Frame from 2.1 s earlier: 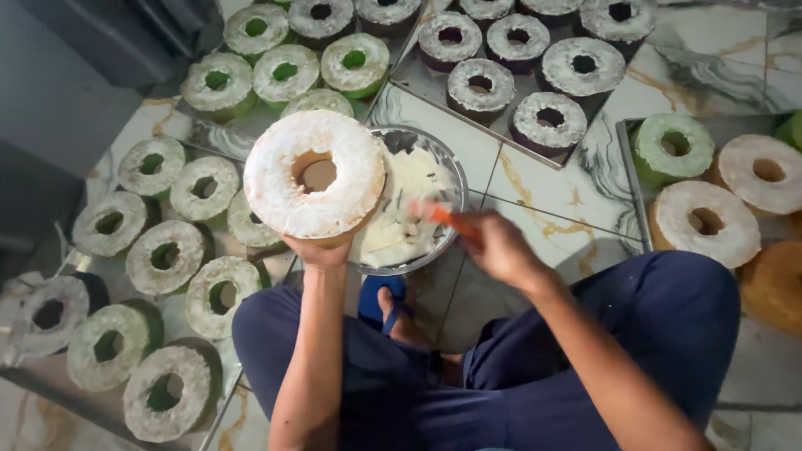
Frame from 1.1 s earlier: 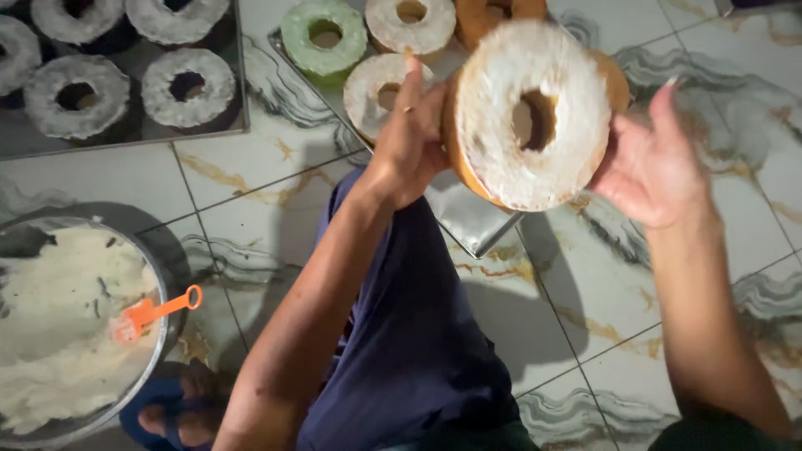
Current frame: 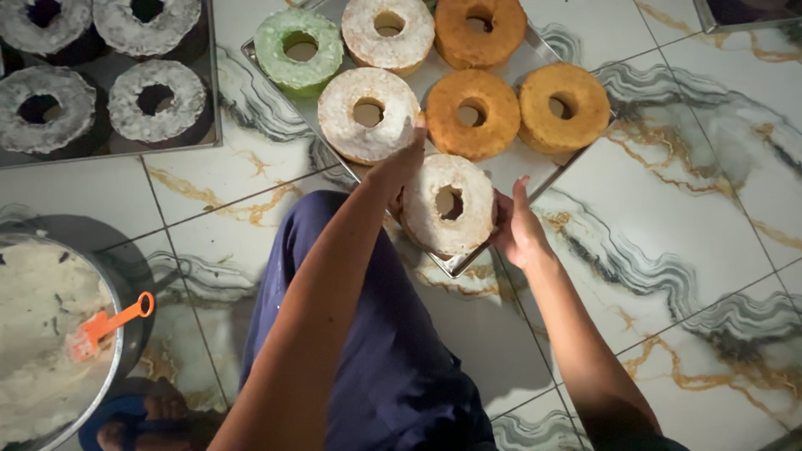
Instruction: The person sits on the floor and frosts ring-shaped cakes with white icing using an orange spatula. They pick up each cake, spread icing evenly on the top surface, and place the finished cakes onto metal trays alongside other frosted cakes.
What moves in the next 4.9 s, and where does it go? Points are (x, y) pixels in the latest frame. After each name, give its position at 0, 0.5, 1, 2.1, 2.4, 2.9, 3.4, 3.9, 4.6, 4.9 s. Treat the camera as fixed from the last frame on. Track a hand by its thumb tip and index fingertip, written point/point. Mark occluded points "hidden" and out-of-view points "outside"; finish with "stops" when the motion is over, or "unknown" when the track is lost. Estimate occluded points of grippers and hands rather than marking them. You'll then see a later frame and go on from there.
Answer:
white-frosted golden ring cake: (449, 204) (453, 203) (451, 218) (439, 234) stops
golden ring cake: (471, 114) (471, 114) (469, 116) (420, 67) (243, 88) (7, 222) outside outside outside outside
orange spatula: (110, 326) (110, 326) (110, 326) (110, 326) (110, 326) (128, 313) (145, 300) (27, 261) (62, 278) outside
left hand: (423, 124)/(417, 146) (426, 124)/(415, 158) (423, 152)/(416, 157) (285, 83)/(375, 42) outside/(53, 115) outside outside outside outside outside
right hand: (527, 176)/(477, 188) (528, 169)/(499, 180) (434, 152)/(471, 97) (329, 147)/(363, 35) (13, 293)/outside outside (82, 355)/(78, 342) outside outside outside

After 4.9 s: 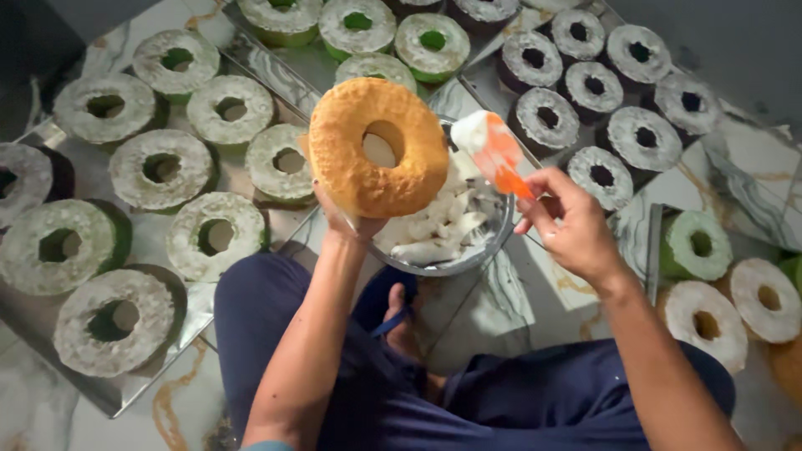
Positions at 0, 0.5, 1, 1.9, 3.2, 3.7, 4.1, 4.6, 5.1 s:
golden ring cake: (378, 147) (381, 143) (401, 160) (411, 175) (391, 158) (393, 156) (402, 169) (395, 168) (407, 174)
orange spatula: (504, 165) (468, 151) (428, 134) (447, 184) (485, 186) (463, 185) (490, 145) (447, 190) (489, 142)
left hand: (325, 152)/(358, 130) (320, 156)/(365, 131) (339, 149)/(386, 133) (362, 164)/(389, 158) (335, 154)/(381, 121) (327, 163)/(375, 136) (341, 160)/(386, 137) (343, 161)/(386, 140) (346, 169)/(387, 150)
right hand: (524, 201)/(521, 190) (492, 234)/(477, 204) (446, 174)/(440, 144) (494, 215)/(460, 194) (503, 233)/(493, 197) (498, 222)/(490, 190) (507, 189)/(503, 157) (484, 220)/(477, 190) (526, 170)/(504, 157)

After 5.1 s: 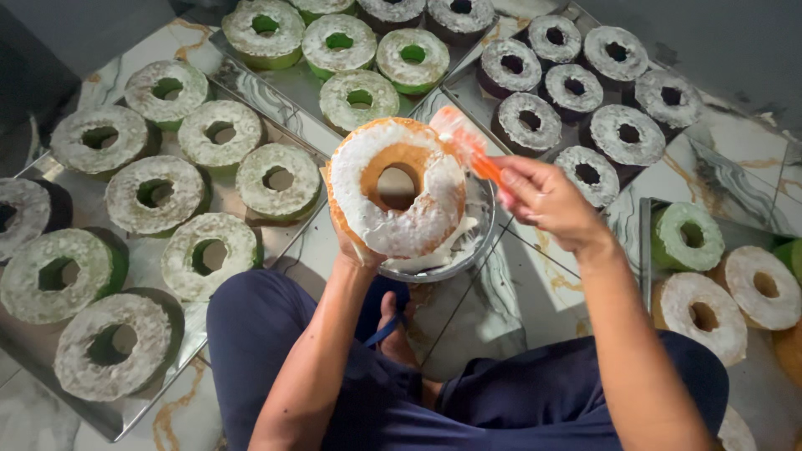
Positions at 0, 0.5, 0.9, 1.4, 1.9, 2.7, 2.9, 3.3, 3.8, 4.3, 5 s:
orange spatula: (475, 153) (478, 149) (458, 161) (396, 216) (464, 201) (390, 208) (416, 180) (416, 164) (419, 221) (428, 230) (422, 225)
left hand: (337, 184)/(376, 164) (344, 185)/(378, 165) (343, 185)/(377, 164) (345, 184)/(383, 162) (339, 182)/(376, 164) (337, 180)/(388, 158) (337, 184)/(391, 161) (348, 184)/(393, 166) (344, 182)/(381, 167) stops
right hand: (508, 177)/(487, 166) (499, 182)/(486, 161) (488, 200)/(475, 169) (439, 225)/(416, 199) (483, 238)/(469, 215) (437, 231)/(418, 201) (433, 219)/(425, 187) (443, 202)/(436, 172) (445, 235)/(431, 205) (455, 270)/(446, 241) (453, 255)/(447, 225)

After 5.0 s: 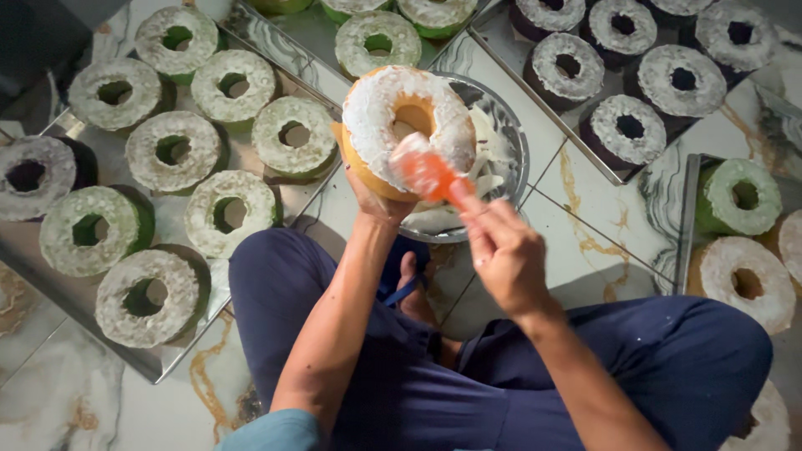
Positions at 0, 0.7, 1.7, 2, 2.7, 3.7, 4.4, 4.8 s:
golden ring cake: (407, 130) (402, 128) (422, 142) (423, 148) (426, 155) (431, 161) (439, 170) (423, 158)
orange spatula: (439, 179) (455, 189) (424, 148) (473, 131) (482, 143) (463, 111) (452, 82) (527, 90)
left hand: (341, 138)/(397, 116) (335, 132)/(384, 103) (357, 141)/(401, 120) (355, 140)/(397, 117) (366, 147)/(394, 131) (365, 137)/(413, 121) (372, 141)/(419, 133) (362, 150)/(393, 129)
right hand: (473, 212)/(466, 178) (478, 230)/(472, 200) (471, 190)/(454, 155) (504, 164)/(499, 130) (498, 171)/(490, 139) (485, 142)/(475, 113) (510, 75)/(488, 63) (568, 109)/(547, 90)

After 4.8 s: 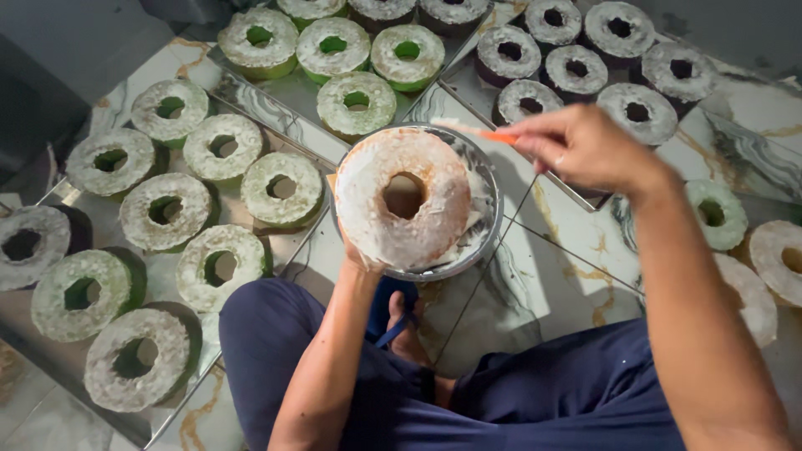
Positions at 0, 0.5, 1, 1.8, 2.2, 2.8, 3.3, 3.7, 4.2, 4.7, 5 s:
golden ring cake: (402, 197) (350, 173) (367, 172) (392, 188) (399, 191) (391, 185) (382, 183) (386, 185) (409, 204) stops
orange spatula: (486, 133) (452, 193) (460, 153) (396, 149) (436, 147) (472, 170) (433, 232) (436, 235) (465, 156) (411, 197) (390, 214)
left hand: (346, 193)/(373, 172) (300, 192)/(337, 154) (306, 193)/(348, 161) (319, 184)/(367, 157) (329, 189)/(369, 165) (332, 190)/(371, 166) (327, 192)/(358, 164) (328, 189)/(362, 161) (350, 195)/(380, 177) (358, 185)/(382, 165) (367, 195)/(389, 194)
right hand: (523, 147)/(504, 131) (462, 197)/(465, 199) (492, 182)/(476, 178) (433, 188)/(411, 155) (451, 178)/(446, 145) (486, 216)/(485, 184) (468, 253)/(459, 223) (467, 259)/(454, 228) (491, 191)/(482, 163) (441, 207)/(422, 178) (432, 230)/(411, 202)

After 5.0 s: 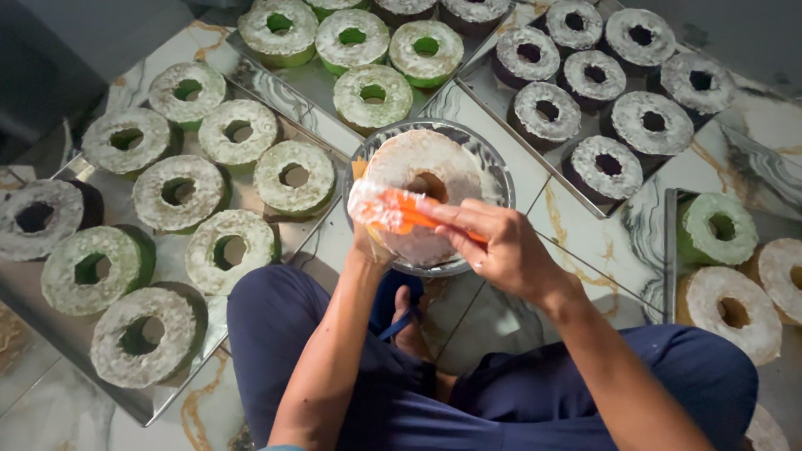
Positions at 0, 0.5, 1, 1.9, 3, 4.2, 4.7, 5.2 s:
golden ring cake: (422, 195) (430, 213) (408, 190) (379, 172) (383, 172) (387, 184) (398, 178) (392, 178)
orange spatula: (403, 210) (391, 189) (505, 151) (437, 243) (423, 236) (451, 210) (415, 203) (419, 242)
left hand: (379, 190)/(401, 190) (384, 182)/(409, 163) (358, 186)/(388, 169) (323, 186)/(367, 154) (332, 181)/(372, 154) (326, 176)/(374, 144) (333, 181)/(385, 163) (328, 183)/(375, 160)
right hand: (445, 229)/(425, 199) (435, 185)/(419, 174) (551, 158)/(539, 161) (470, 266)/(459, 237) (457, 265)/(448, 235) (476, 251)/(469, 226) (447, 241)/(430, 210) (452, 268)/(442, 239)

